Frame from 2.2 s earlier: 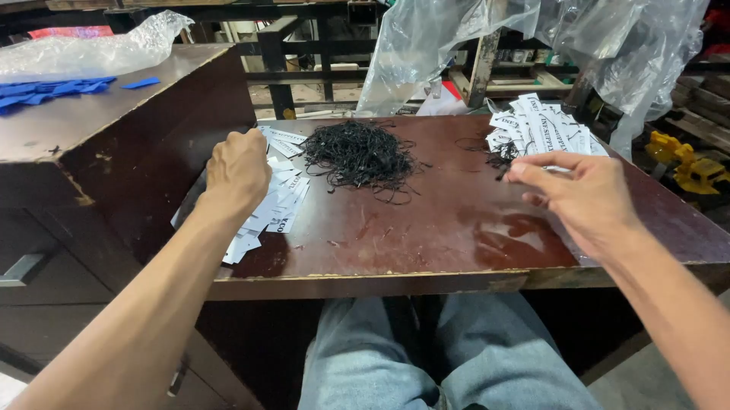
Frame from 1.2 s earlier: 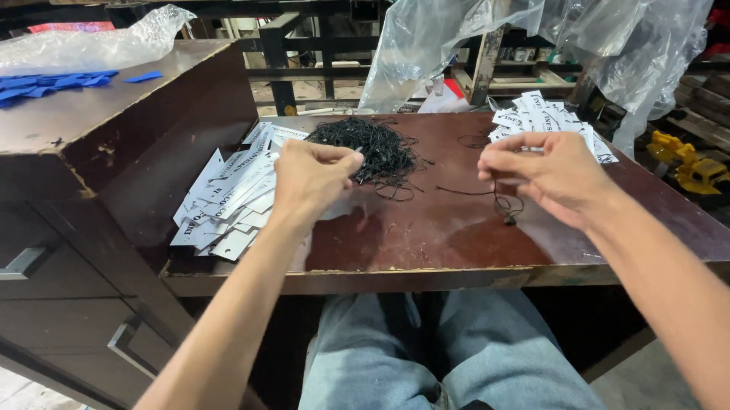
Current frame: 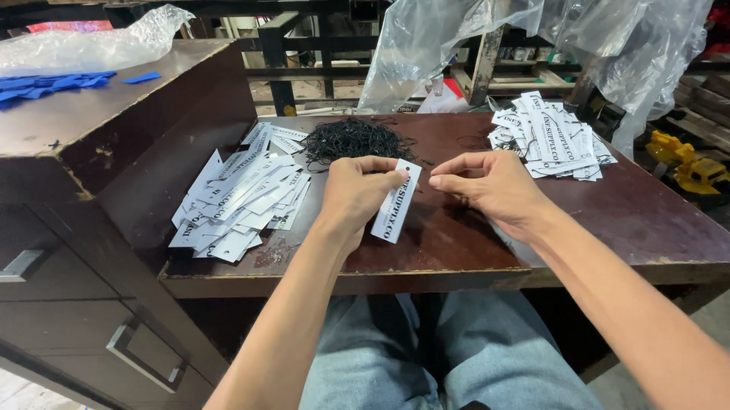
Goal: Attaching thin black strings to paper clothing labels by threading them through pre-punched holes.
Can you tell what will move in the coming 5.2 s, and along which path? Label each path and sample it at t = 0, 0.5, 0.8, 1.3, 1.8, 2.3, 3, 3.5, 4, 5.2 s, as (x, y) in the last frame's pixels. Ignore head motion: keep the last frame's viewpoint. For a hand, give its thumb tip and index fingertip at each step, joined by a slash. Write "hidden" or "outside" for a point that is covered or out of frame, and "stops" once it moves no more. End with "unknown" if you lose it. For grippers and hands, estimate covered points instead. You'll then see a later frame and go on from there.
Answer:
white printed paper label: (396, 202) (408, 210) (409, 213) (412, 214) (413, 217) (415, 212) (398, 199) (393, 199) (390, 195) (396, 170)
thin black string: (462, 208) hidden hidden hidden hidden hidden (444, 194) (440, 191) (437, 162) (438, 177)
left hand: (408, 180)/(404, 168) (413, 182)/(412, 167) (417, 184)/(416, 170) (419, 187)/(418, 173) (414, 188)/(413, 177) (411, 183)/(408, 173) (390, 170)/(389, 161) (383, 170)/(383, 160) (379, 164)/(378, 162) (377, 144)/(379, 138)
right hand: (435, 184)/(435, 172) (422, 187)/(430, 158) (424, 190)/(427, 159) (426, 190)/(423, 159) (413, 185)/(412, 173) (406, 174)/(405, 165) (439, 154)/(441, 146) (462, 154)/(465, 146) (494, 157)/(492, 152) (499, 208)/(486, 202)

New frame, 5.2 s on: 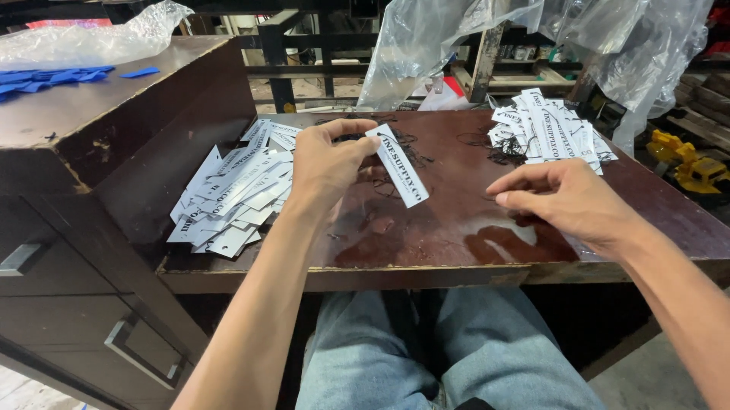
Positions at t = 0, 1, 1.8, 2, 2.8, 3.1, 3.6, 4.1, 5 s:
white printed paper label: (397, 165) (438, 163) (459, 176) (457, 180) (522, 132) (536, 146) (533, 155) stops
thin black string: (439, 173) (421, 195) (422, 176) (421, 180) (492, 167) (503, 170) stops
left hand: (378, 139)/(380, 133) (418, 182)/(420, 174) (408, 179)/(406, 180) (409, 183)/(407, 183) (367, 175)/(366, 177) (367, 177)/(368, 177) (370, 177)/(369, 177) (365, 180)/(367, 176) (371, 178)/(370, 171)
right hand: (500, 203)/(487, 198) (434, 140)/(430, 142) (446, 167)/(441, 163) (448, 168)/(442, 165) (521, 119)/(525, 118) (529, 131)/(540, 132) (512, 134)/(518, 133) (385, 189)/(377, 183) (400, 176)/(388, 173)

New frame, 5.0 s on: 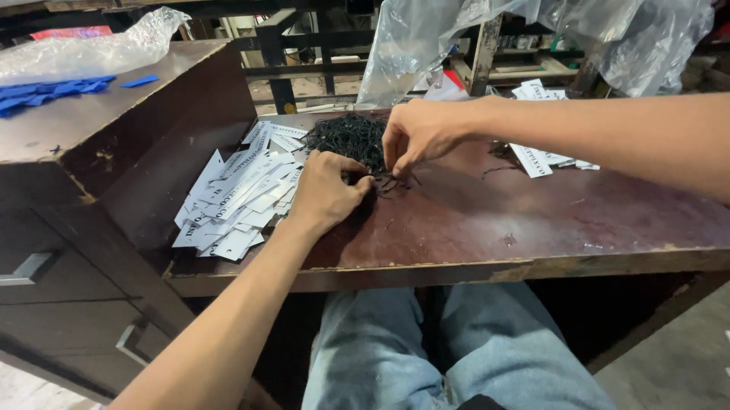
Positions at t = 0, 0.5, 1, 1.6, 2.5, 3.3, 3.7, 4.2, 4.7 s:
thin black string: hidden hidden hidden hidden (391, 151) (415, 116) (415, 136) (415, 135) (404, 189)
left hand: (367, 179)/(366, 171) (368, 183)/(371, 181) (358, 176)/(363, 175) (347, 159)/(365, 150) (352, 160)/(365, 144) (382, 133)/(376, 111) (392, 137)/(393, 135) (346, 159)/(344, 159) (402, 180)/(398, 179)

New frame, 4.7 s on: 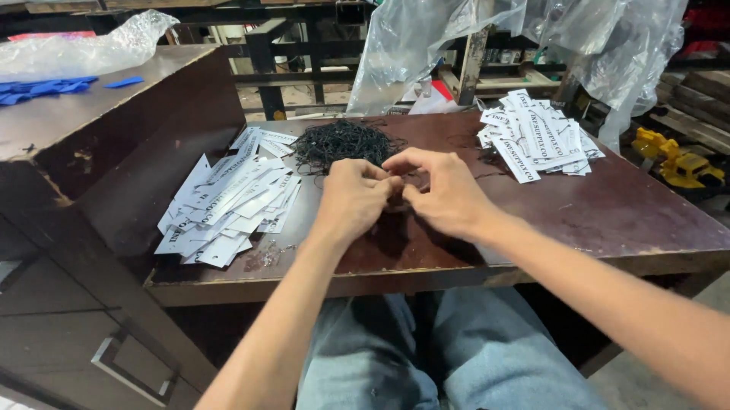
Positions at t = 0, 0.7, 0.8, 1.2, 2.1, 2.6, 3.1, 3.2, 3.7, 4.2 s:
white printed paper label: hidden hidden hidden hidden hidden hidden hidden (297, 174) (368, 188) (373, 196)
left hand: (398, 184)/(393, 183) (308, 153)/(309, 151) (265, 151)/(266, 147) (242, 184)/(237, 164) (232, 188)/(241, 163) (228, 152)/(236, 162) (275, 139)/(275, 135) (320, 146)/(316, 146) (363, 149)/(373, 163) (385, 171)/(378, 157)
right hand: (402, 187)/(381, 169) (411, 177)/(409, 166) (414, 174)/(414, 162) (413, 176)/(412, 166) (416, 174)/(414, 166) (415, 175)/(414, 167) (413, 176)/(412, 169) (413, 177)/(409, 171) (389, 176)/(387, 171) (393, 180)/(386, 173)

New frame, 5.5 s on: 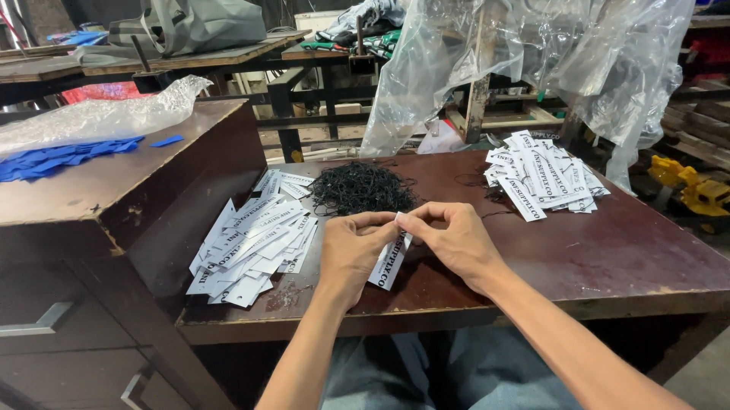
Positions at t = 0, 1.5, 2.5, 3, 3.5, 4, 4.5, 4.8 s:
white printed paper label: (390, 256) (397, 253) (408, 252) (410, 249) (404, 238) (404, 235) (403, 232) (406, 222)
thin black string: hidden hidden (402, 221) (406, 219) (411, 211) (428, 197) (443, 196) (455, 202)
left hand: (403, 224)/(399, 215) (398, 227)/(394, 211) (393, 227)/(389, 217) (394, 224)/(387, 215) (386, 215)/(378, 211) (386, 213)/(377, 209) (381, 210)/(372, 209) (379, 209)/(369, 207)
right hand: (399, 219)/(395, 222) (405, 220)/(403, 218) (411, 221)/(410, 219) (416, 218)/(418, 215) (426, 210)/(426, 208) (456, 191)/(462, 193) (502, 183)/(509, 181) (514, 195)/(515, 194)

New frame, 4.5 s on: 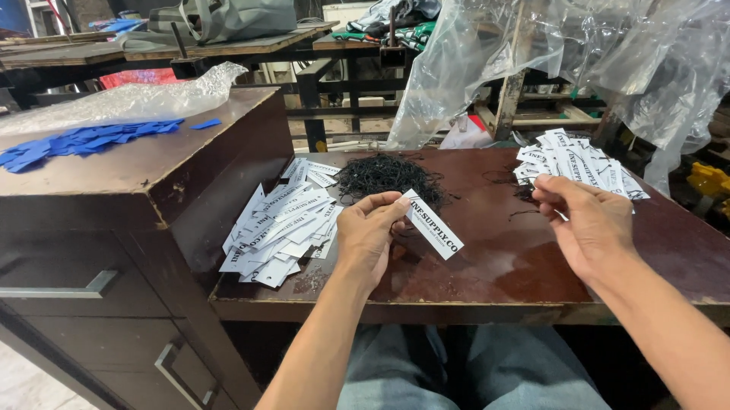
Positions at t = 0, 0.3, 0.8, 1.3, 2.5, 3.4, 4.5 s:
white printed paper label: (431, 224) (435, 214) (431, 211) (503, 172) (590, 169) hidden (587, 186)
thin black string: (473, 190) (485, 197) (430, 242) (521, 213) hidden hidden hidden
left hand: (409, 201)/(401, 199) (408, 200)/(397, 197) (406, 198)/(396, 194) (405, 195)/(403, 192) (407, 194)/(407, 195) (417, 203)/(419, 207) (417, 207)/(420, 208)
right hand: (537, 180)/(545, 178) (549, 192)/(550, 191) (466, 223)/(463, 215) (525, 201)/(524, 193) (601, 191)/(603, 185) (567, 153)/(568, 162) unknown

